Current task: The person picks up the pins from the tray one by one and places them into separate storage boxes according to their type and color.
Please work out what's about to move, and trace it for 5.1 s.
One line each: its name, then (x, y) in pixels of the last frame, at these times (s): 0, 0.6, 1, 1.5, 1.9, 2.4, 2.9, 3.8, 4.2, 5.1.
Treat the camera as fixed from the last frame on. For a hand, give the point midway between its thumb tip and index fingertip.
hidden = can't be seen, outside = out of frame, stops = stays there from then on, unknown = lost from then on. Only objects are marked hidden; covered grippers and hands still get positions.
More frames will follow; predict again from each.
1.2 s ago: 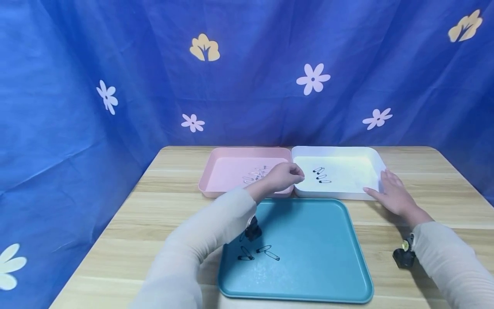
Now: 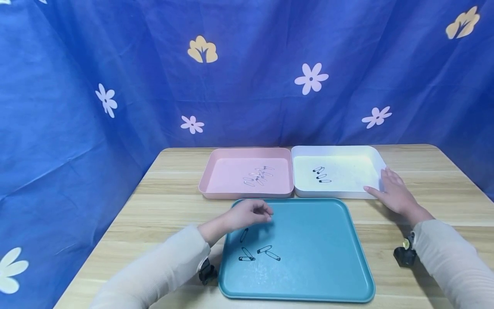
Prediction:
black safety pin: (265, 249) (265, 249) (266, 248) (266, 247) (267, 241) (274, 210) (297, 186) (318, 175) (327, 174) (333, 173)
left hand: (259, 218) (252, 242) (250, 249) (249, 249) (250, 242) (258, 212) (279, 190) (302, 177) (311, 176) (315, 173)

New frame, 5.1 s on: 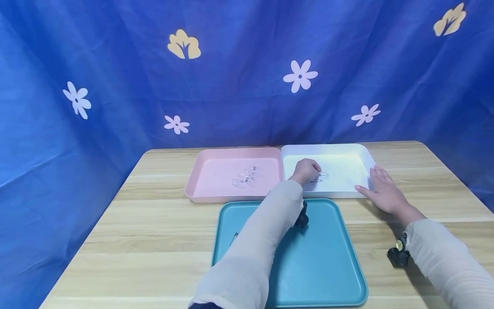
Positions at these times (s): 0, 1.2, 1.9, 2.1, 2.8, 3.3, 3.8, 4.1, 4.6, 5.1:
black safety pin: (264, 262) (264, 262) (264, 262) (264, 262) (264, 262) (264, 262) (264, 263) (264, 271) (268, 257) (287, 208)
left hand: (306, 174) (303, 173) (281, 186) (275, 192) (258, 230) (251, 255) (247, 266) (247, 267) (249, 254) (270, 204)

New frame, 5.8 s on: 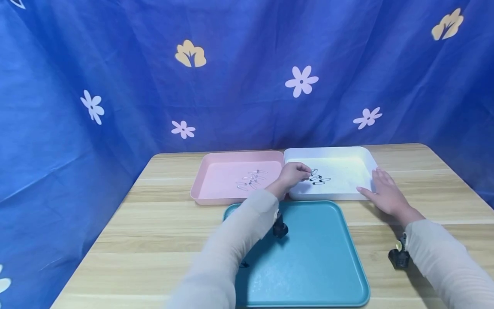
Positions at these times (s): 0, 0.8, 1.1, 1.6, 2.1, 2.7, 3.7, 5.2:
left hand: (298, 174) (306, 174) (307, 174) (307, 170) (303, 172) (284, 184) (238, 214) (225, 244)

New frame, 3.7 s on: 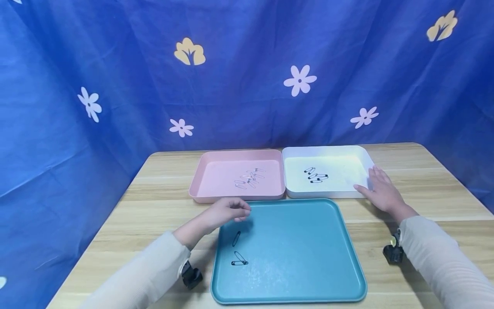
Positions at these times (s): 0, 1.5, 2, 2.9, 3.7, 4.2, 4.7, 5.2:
black safety pin: (236, 239) (240, 241) (242, 225) (284, 182) (314, 170) (316, 170) (321, 170) (322, 170)
left hand: (237, 212) (224, 242) (225, 228) (268, 187) (298, 171) (298, 171) (303, 167) (307, 167)

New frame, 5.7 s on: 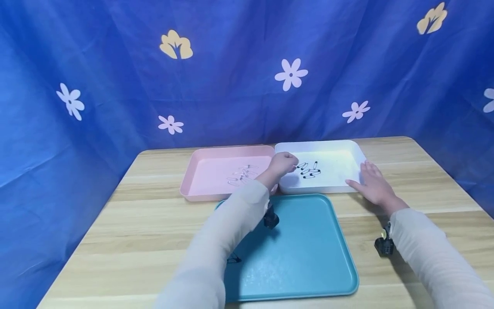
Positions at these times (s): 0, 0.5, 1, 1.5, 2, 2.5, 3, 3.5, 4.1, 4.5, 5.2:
black safety pin: (235, 256) (235, 256) (235, 256) (235, 256) (235, 256) (235, 256) (235, 257) (236, 247) (258, 214) (280, 187) (302, 165)
left hand: (285, 162) (267, 171) (249, 191) (235, 215) (223, 245) (219, 253) (217, 256) (219, 247) (241, 212) (263, 187) (285, 165)

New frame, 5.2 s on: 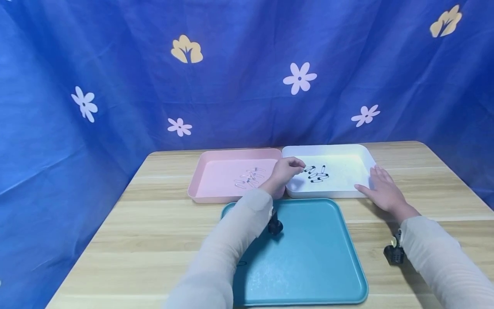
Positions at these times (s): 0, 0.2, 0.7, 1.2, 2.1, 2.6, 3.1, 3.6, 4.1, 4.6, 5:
left hand: (292, 168) (296, 166) (301, 166) (302, 169) (295, 166) (279, 173) (258, 204) (242, 233) (229, 256) (222, 268) (222, 266)

